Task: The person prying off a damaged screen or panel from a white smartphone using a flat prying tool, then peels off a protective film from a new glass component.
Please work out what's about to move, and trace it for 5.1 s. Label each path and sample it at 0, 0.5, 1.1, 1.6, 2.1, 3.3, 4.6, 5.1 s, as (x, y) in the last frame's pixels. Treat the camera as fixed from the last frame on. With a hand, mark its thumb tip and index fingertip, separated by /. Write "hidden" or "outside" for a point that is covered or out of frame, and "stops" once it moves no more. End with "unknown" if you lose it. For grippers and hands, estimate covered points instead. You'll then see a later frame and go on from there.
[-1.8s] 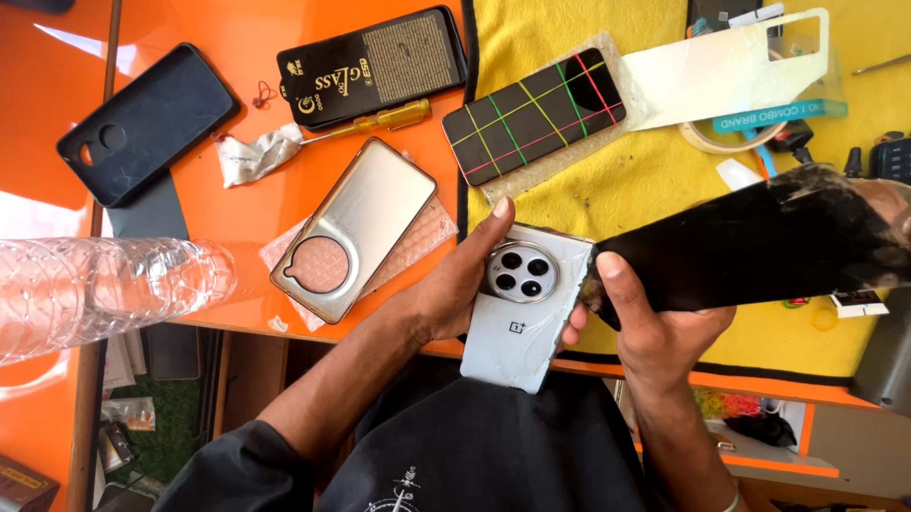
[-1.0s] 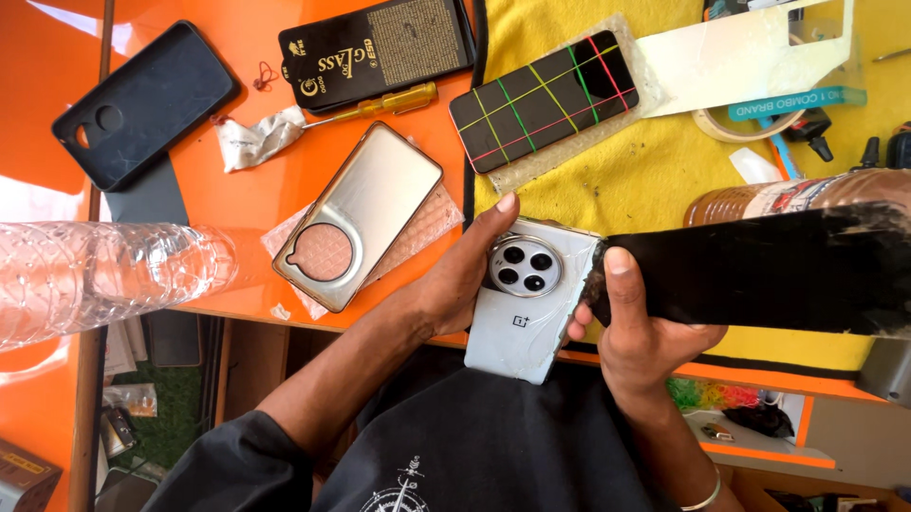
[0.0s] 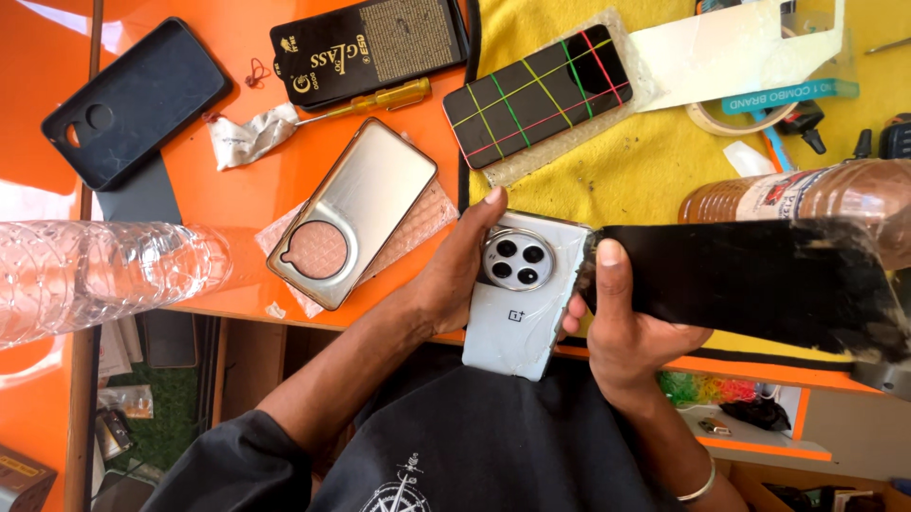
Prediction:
flat black prying sheet: (743, 282) (745, 276) (746, 237) (742, 239) (739, 239) (724, 203) (704, 147) (677, 116)
left hand: (497, 189)/(575, 248) (503, 188)/(582, 255) (507, 189)/(580, 263) (507, 191)/(580, 261) (513, 190)/(582, 264) (522, 195)/(581, 272) (522, 184)/(582, 260) (525, 183)/(588, 261)
right hand: (614, 243)/(632, 248) (616, 236)/(642, 238) (616, 231)/(630, 239) (612, 229)/(624, 236) (611, 227)/(628, 233) (600, 217)/(623, 216) (584, 200)/(603, 197) (576, 190)/(594, 192)

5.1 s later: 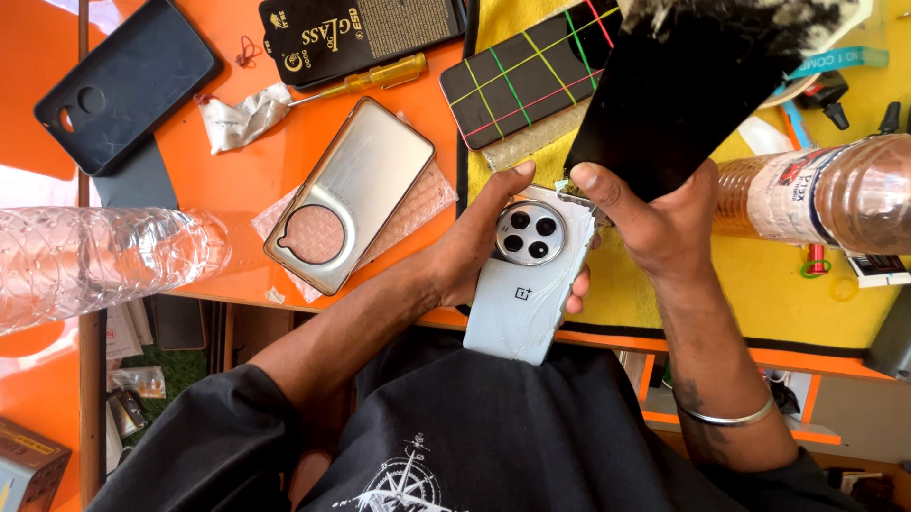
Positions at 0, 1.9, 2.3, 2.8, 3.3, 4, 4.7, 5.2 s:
white OnePlus smartphone: (530, 274) (579, 292) (580, 290) (575, 291) (547, 274) (535, 301) (535, 310) (539, 309)
flat black prying sheet: (690, 88) (717, 28) (727, 29) (711, 47) (644, 28) (731, 117) (784, 129) (779, 86)
labelled plastic bottle of brownish liquid: (818, 196) outside outside (899, 80) (839, 190) (867, 217) stops
left hand: (528, 163)/(594, 245) (559, 148)/(651, 168) (563, 145)/(655, 163) (558, 145)/(647, 170) (510, 129)/(602, 148) (534, 157)/(614, 210) (533, 160)/(622, 248) (543, 159)/(630, 270)
right hand: (581, 171)/(601, 172) (837, 98)/outside (875, 78)/outside (853, 95)/outside (754, 194)/(907, 139) (687, 199)/(660, 169) (650, 208)/(671, 207) (642, 191)/(663, 186)

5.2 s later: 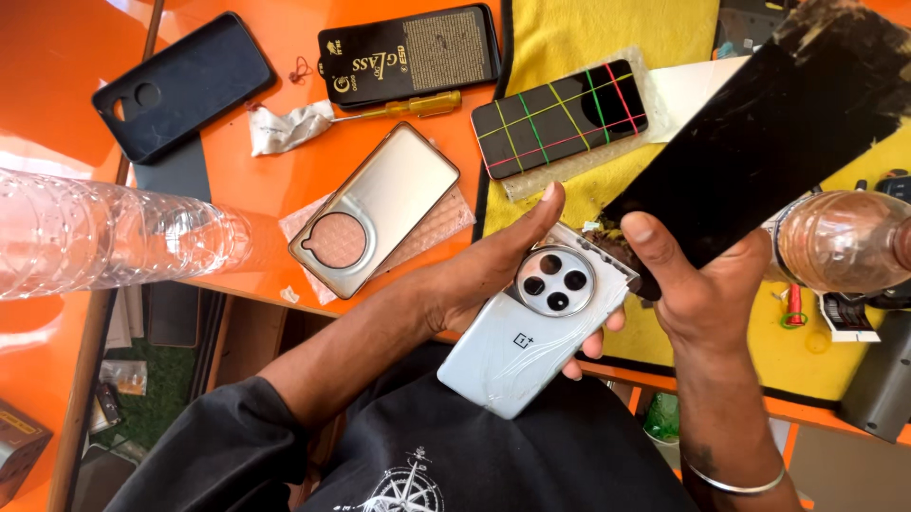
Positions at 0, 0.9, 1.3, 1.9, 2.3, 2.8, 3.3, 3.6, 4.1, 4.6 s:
flat black prying sheet: (754, 139) (743, 112) (723, 102) (714, 106) (655, 126) (586, 147) (620, 94) (564, 133) (560, 125) (585, 147)
left hand: (551, 183)/(621, 290) (552, 174)/(637, 294) (550, 180)/(636, 308) (543, 187)/(632, 312) (541, 192)/(628, 310) (531, 189)/(634, 293) (512, 193)/(618, 266) (521, 201)/(619, 283) (516, 196)/(618, 274) (506, 190)/(616, 259)
right hand: (636, 219)/(654, 217) (629, 198)/(643, 194) (623, 192)/(634, 190) (599, 232)/(630, 171) (583, 229)/(596, 175) (573, 230)/(576, 190) (572, 208)/(584, 182) (565, 220)/(568, 186) (563, 219)/(561, 183) (557, 210)/(554, 162)

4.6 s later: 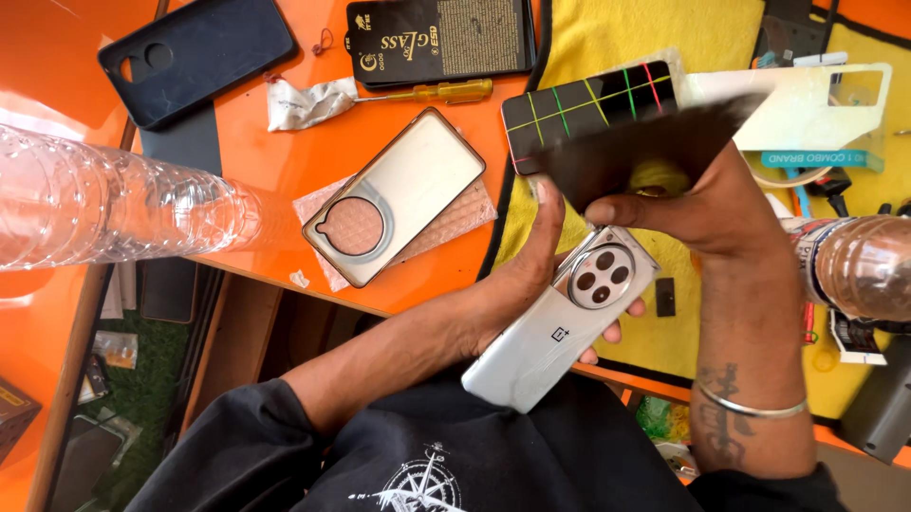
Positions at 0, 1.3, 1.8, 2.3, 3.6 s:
white OnePlus smartphone: (562, 319) (558, 358) (557, 361) (534, 285) (459, 122)
flat black prying sheet: (633, 156) (586, 226) (589, 262) (632, 133) (565, 250)
left hand: (542, 192)/(645, 273) (580, 385)/(612, 390) (579, 381)/(611, 390) (506, 273)/(595, 291) (325, 121)/(507, 67)
right hand: (595, 219)/(597, 169) (620, 271)/(619, 235) (615, 285)/(620, 261) (633, 199)/(637, 181) (568, 231)/(582, 221)

